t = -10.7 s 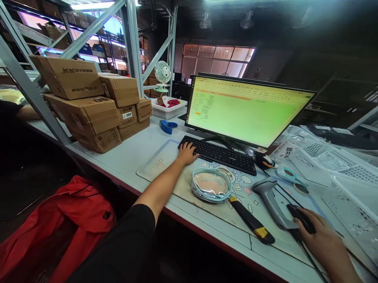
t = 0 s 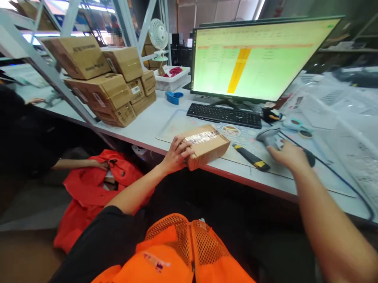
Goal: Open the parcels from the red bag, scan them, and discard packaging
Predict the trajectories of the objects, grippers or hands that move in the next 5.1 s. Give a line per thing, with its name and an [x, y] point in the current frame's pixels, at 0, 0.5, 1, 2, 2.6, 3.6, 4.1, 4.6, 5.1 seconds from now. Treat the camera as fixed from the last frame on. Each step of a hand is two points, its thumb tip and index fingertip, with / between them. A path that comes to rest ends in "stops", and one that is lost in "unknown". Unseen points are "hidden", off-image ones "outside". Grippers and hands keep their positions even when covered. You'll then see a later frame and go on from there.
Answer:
small taped cardboard parcel: [205, 146] [197, 133] [200, 129] [189, 125] [190, 129] [194, 135] [194, 135] [195, 135] [206, 124]
gray barcode scanner: [272, 140] [278, 131] [273, 153] [262, 139] hidden [272, 145] stops
black and yellow utility knife: [251, 157] [251, 157] [251, 157] [251, 157] [251, 157] [248, 148] [228, 143] [236, 165] [246, 153]
left hand: [188, 160]/[192, 148] [186, 145]/[177, 128] [181, 137]/[198, 136] [179, 133]/[171, 125] [182, 140]/[168, 121] [167, 133]/[175, 126] [191, 120]/[189, 118] [183, 119]/[182, 119] [202, 130]/[202, 122]
right hand: [270, 145]/[284, 141] [270, 136]/[278, 142] [280, 170]/[285, 171] [261, 147]/[264, 147] [244, 122]/[242, 122] [249, 149]/[246, 143] [222, 135]/[219, 128] [229, 154]/[227, 143] [239, 143]/[241, 134]

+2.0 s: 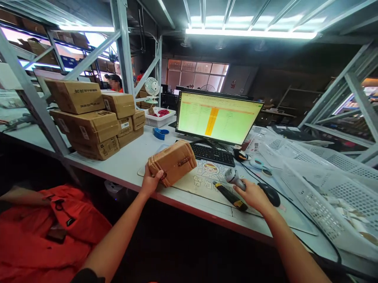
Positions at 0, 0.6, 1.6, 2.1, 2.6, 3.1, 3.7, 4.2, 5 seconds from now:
small taped cardboard parcel: [172, 163] [174, 166] [178, 173] [177, 173] [178, 173] [188, 164] [183, 166] [182, 168] [179, 167]
gray barcode scanner: [235, 179] hidden [244, 185] stops
black and yellow utility knife: [231, 197] [231, 197] [226, 187] [208, 181] [217, 204] [223, 191] [209, 175] [205, 193] [187, 153]
left hand: [162, 170]/[155, 162] [164, 177]/[152, 157] [151, 170]/[159, 163] [175, 158]/[173, 156] [167, 156]/[166, 156] [184, 169]/[185, 162] [171, 170]/[176, 162] [170, 171]/[175, 163] [180, 174]/[179, 165]
right hand: [235, 187]/[237, 186] [220, 162]/[218, 161] [226, 188]/[224, 182] [202, 174]/[200, 167] [209, 194]/[207, 182] [218, 182]/[218, 173] [202, 168]/[203, 162] [197, 181]/[199, 173] [187, 156]/[181, 151]

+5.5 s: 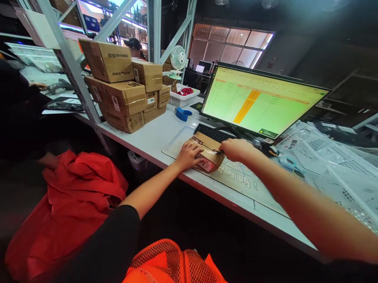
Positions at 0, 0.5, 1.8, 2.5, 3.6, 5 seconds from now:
small taped cardboard parcel: [206, 153] [208, 152] [212, 152] [210, 156] [213, 163] [207, 165]
black and yellow utility knife: [221, 152] [244, 177] hidden hidden [255, 195] [255, 195]
white pouch with dark lettering: hidden hidden [228, 162] [228, 162] [228, 162] [229, 179]
left hand: [204, 160]/[203, 150] [209, 161]/[207, 153] [213, 169]/[208, 160] [207, 182]/[205, 178] [204, 154]/[204, 148] [201, 168]/[195, 159]
right hand: [229, 153]/[223, 154] [241, 172]/[239, 166] [210, 130]/[216, 133] [217, 133]/[220, 140] [233, 154]/[232, 156] [228, 157]/[232, 155]

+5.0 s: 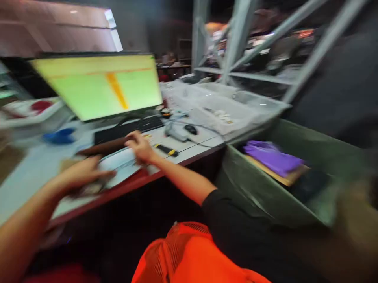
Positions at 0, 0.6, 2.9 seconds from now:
small taped cardboard parcel: [109, 167] [124, 161] hidden
white pouch with dark lettering: [120, 166] [98, 166] hidden
left hand: [115, 172]/[105, 170] [118, 166]/[114, 142] unknown
right hand: [127, 143]/[128, 140] [136, 136]/[139, 133] unknown

